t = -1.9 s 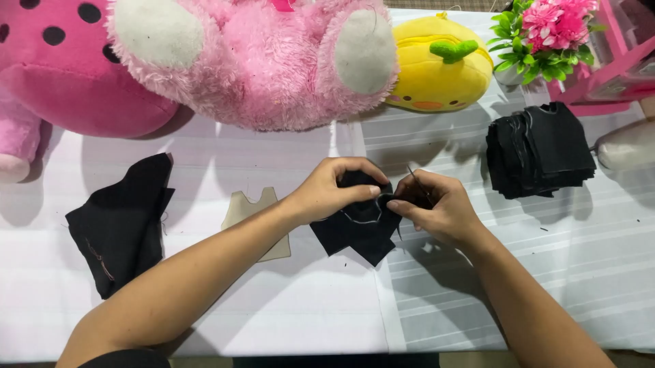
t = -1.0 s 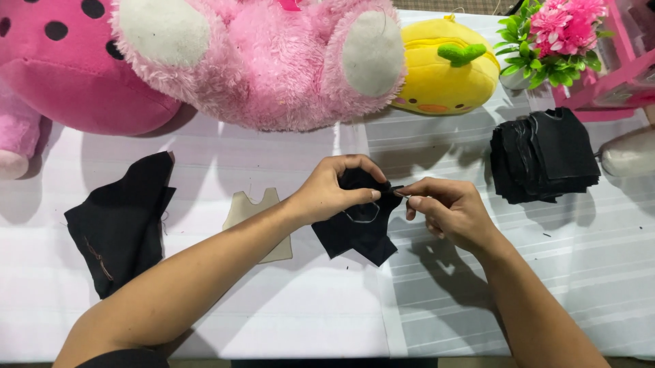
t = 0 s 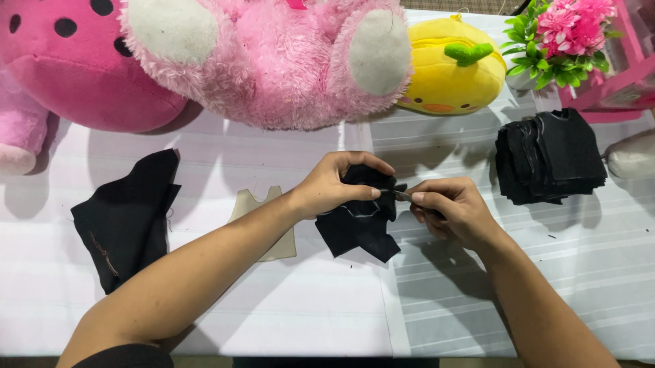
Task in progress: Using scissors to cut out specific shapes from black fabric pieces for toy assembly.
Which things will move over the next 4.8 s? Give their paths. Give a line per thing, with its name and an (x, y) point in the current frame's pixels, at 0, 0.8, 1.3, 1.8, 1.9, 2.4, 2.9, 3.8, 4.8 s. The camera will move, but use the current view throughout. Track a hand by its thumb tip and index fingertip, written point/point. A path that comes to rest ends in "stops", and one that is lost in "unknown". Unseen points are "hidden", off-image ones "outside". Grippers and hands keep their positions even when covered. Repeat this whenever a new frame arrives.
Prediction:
small thread snip scissors: (411, 199) (425, 207) (416, 204) (423, 197) (418, 201) (411, 197) (406, 201) stops
left hand: (380, 190)/(392, 167) (382, 180)/(389, 178) (371, 182)/(389, 184) (380, 199)/(393, 184) (379, 199)/(393, 184) (379, 195)/(394, 178) (378, 195)/(394, 178) (386, 203)/(398, 183) (385, 203)/(400, 182)
right hand: (414, 197)/(404, 207) (405, 214)/(403, 213) (404, 206)/(401, 204) (426, 196)/(413, 194) (419, 201)/(407, 203) (413, 197)/(403, 205) (408, 202)/(403, 208) stops

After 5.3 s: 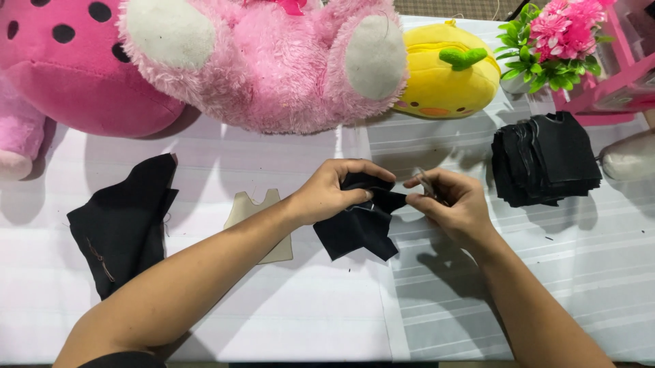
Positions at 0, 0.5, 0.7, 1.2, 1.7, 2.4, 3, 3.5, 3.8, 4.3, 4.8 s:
small thread snip scissors: (429, 187) (423, 196) (428, 184) (412, 206) (413, 206) (412, 205) (410, 206) (411, 206) (411, 206) (415, 209) (431, 191)
left hand: (373, 194)/(394, 175) (377, 191)/(392, 171) (374, 187)/(390, 165) (375, 183)/(382, 150) (376, 189)/(386, 157) (376, 190)/(388, 159) (378, 195)/(390, 162) (379, 198)/(393, 164) (379, 197)/(392, 162) (378, 194)/(390, 160) (379, 199)/(394, 168)
right hand: (409, 200)/(408, 185) (403, 196)/(405, 193) (415, 188)/(406, 191) (409, 207)/(395, 207) (412, 191)/(386, 200) (409, 188)/(395, 213) (404, 189)/(405, 217) (405, 188)/(407, 215) (405, 188)/(408, 216) (416, 190)/(407, 220) (403, 192)/(401, 185)

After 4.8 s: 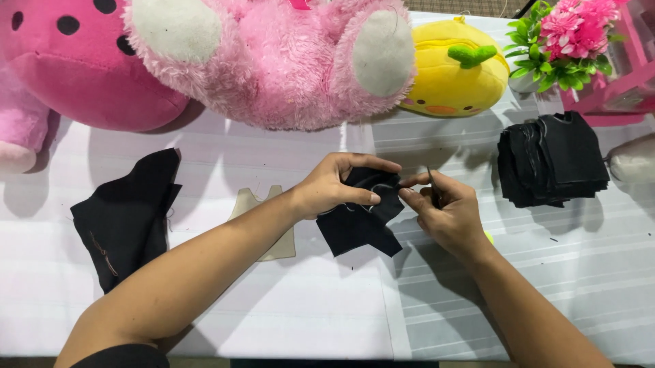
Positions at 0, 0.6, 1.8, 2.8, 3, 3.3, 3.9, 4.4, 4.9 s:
black fabric piece with chalk outline: (359, 216) (361, 215) (366, 219) (365, 219) (366, 218) (372, 222) (374, 224) (367, 227) (368, 226)
small thread snip scissors: (434, 190) (457, 169) (427, 197) (435, 194) (434, 199) (433, 200) (427, 198) (419, 187) (423, 210)
left hand: (381, 199)/(396, 167) (380, 186)/(391, 167) (370, 176)/(380, 186) (374, 191)/(385, 201) (378, 190)/(388, 192) (381, 193)/(396, 201) (381, 195)/(399, 206) (374, 188)/(389, 203) (387, 196)/(394, 192)
right hand: (405, 192)/(403, 184) (449, 166)/(444, 161) (411, 211)/(408, 218) (412, 205)/(405, 209) (407, 209)/(405, 214) (408, 211)/(409, 216) (394, 208)/(389, 184) (415, 189)/(400, 187) (394, 227)/(398, 230)

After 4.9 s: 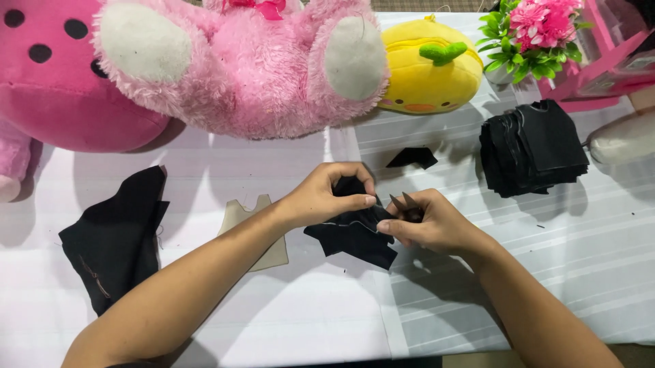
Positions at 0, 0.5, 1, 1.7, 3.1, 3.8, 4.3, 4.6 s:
small thread snip scissors: (408, 209) (412, 195) (399, 196) (398, 206) (393, 206) stops
left hand: (370, 198)/(377, 193) (372, 192)/(380, 195) (370, 203)/(380, 196) (374, 212)/(385, 193) (376, 223)/(392, 197) stops
right hand: (381, 227)/(385, 230) (411, 174)/(395, 201) (404, 188)/(390, 200) (399, 205)/(402, 220) (392, 207)/(397, 220) stops

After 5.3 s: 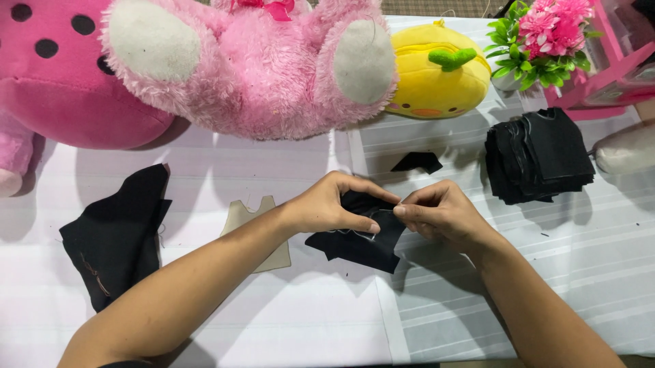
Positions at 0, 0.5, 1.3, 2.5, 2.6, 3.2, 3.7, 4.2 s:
black fabric piece with chalk outline: (358, 237) (358, 237) (358, 234) (351, 202) (359, 209) (363, 213) (362, 220) (359, 223)
small thread snip scissors: (396, 212) (395, 215) (406, 207) (436, 175) (424, 181) (429, 180) (431, 177) (425, 183)
left hand: (382, 229)/(401, 198) (382, 232)/(401, 198) (381, 227)/(399, 192) (371, 181)/(381, 167) (376, 188)/(388, 173) (381, 200)/(394, 162) (389, 202)/(402, 196) (384, 212)/(400, 204)
right hand: (396, 211)/(398, 220) (394, 215)/(399, 224) (410, 209)/(411, 216) (416, 184)/(416, 193) (405, 188)/(396, 185) (405, 190)/(416, 204) (408, 181)/(412, 194) (404, 187)/(405, 199)

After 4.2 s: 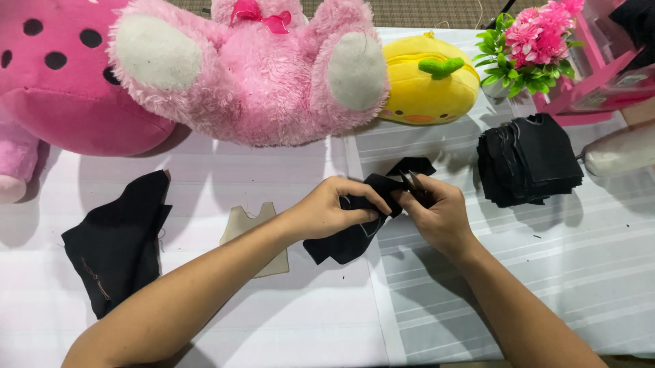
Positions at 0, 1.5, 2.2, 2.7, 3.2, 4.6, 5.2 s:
small thread snip scissors: (417, 187) (414, 200) (422, 192) (392, 201) (391, 203) (388, 206) (388, 212)
left hand: (377, 215)/(393, 207) (371, 200)/(387, 195) (370, 202)/(383, 189) (368, 198)/(379, 178) (368, 203)/(378, 180) (369, 207)/(380, 181) (369, 211)/(381, 187)
right hand: (396, 191)/(398, 203) (392, 203)/(400, 222) (429, 177)/(402, 183) (396, 193)/(395, 222) (394, 195)/(401, 229) (390, 202)/(390, 218) (390, 206)/(392, 224)

